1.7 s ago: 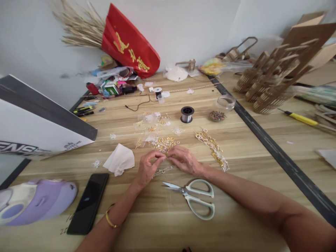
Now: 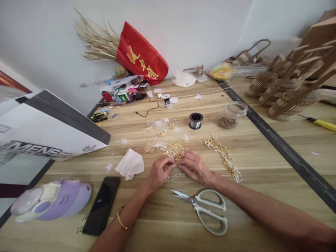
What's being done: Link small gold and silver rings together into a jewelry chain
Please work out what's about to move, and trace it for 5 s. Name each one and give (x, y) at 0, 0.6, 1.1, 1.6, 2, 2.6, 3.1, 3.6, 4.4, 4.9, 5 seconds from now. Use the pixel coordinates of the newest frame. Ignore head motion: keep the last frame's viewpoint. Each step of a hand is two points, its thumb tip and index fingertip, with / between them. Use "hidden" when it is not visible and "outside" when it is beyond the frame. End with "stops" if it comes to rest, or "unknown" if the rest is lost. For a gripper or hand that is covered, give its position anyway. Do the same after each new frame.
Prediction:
left hand: (175, 165)/(175, 167) (177, 162)/(177, 164) (176, 162)/(176, 165) (164, 154)/(165, 156) (167, 158)/(169, 160) (160, 157)/(162, 158) (159, 157)/(161, 159) (158, 156)/(161, 157) (159, 153)/(161, 153) stops
right hand: (180, 166)/(178, 166) (181, 164)/(179, 164) (181, 163)/(178, 164) (183, 159)/(182, 161) stops

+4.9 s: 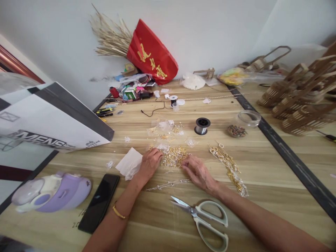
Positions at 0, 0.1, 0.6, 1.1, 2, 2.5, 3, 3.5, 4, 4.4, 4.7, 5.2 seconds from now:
small metal ring: hidden hidden (164, 156) (165, 156) (175, 166) (175, 166) (177, 167) stops
left hand: (162, 156)/(163, 157) (162, 156)/(163, 158) (163, 157)/(164, 159) (166, 157)/(165, 157) (176, 169)/(175, 165) (177, 169)/(173, 167) stops

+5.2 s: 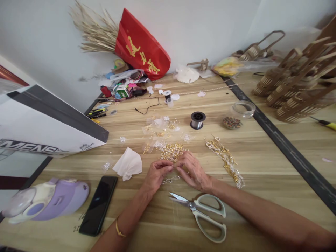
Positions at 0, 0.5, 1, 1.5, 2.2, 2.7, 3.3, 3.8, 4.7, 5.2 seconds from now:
right hand: (179, 169)/(177, 169) (179, 169)/(176, 169) (179, 168)/(177, 168) (179, 168)/(176, 168) (179, 169)/(176, 169) (179, 169)/(176, 169) (178, 169)/(176, 170) (176, 170)/(174, 170) (181, 165)/(176, 162) (179, 169)/(176, 167)

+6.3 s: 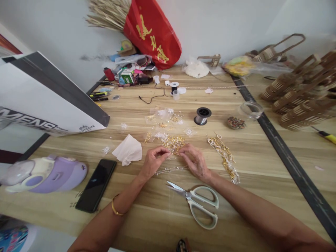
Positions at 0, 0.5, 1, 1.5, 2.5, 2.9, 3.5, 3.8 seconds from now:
short chain of gold and silver rings: (179, 153) (189, 143) (187, 142) (186, 144) (191, 141) (193, 139) (195, 138) (199, 136)
left hand: (171, 154)/(170, 154) (164, 149)/(165, 150) (166, 154)/(169, 151) (165, 152)/(168, 152) (184, 155)/(182, 158) (183, 153)/(184, 155) (183, 151)/(185, 152) (187, 147)/(190, 146)
right hand: (181, 154)/(179, 155) (192, 143)/(191, 144) (189, 143)/(188, 143) (187, 144)/(186, 145) (193, 140)/(193, 142) (195, 138)/(193, 141) (198, 135)/(197, 139) (202, 133)/(200, 137)

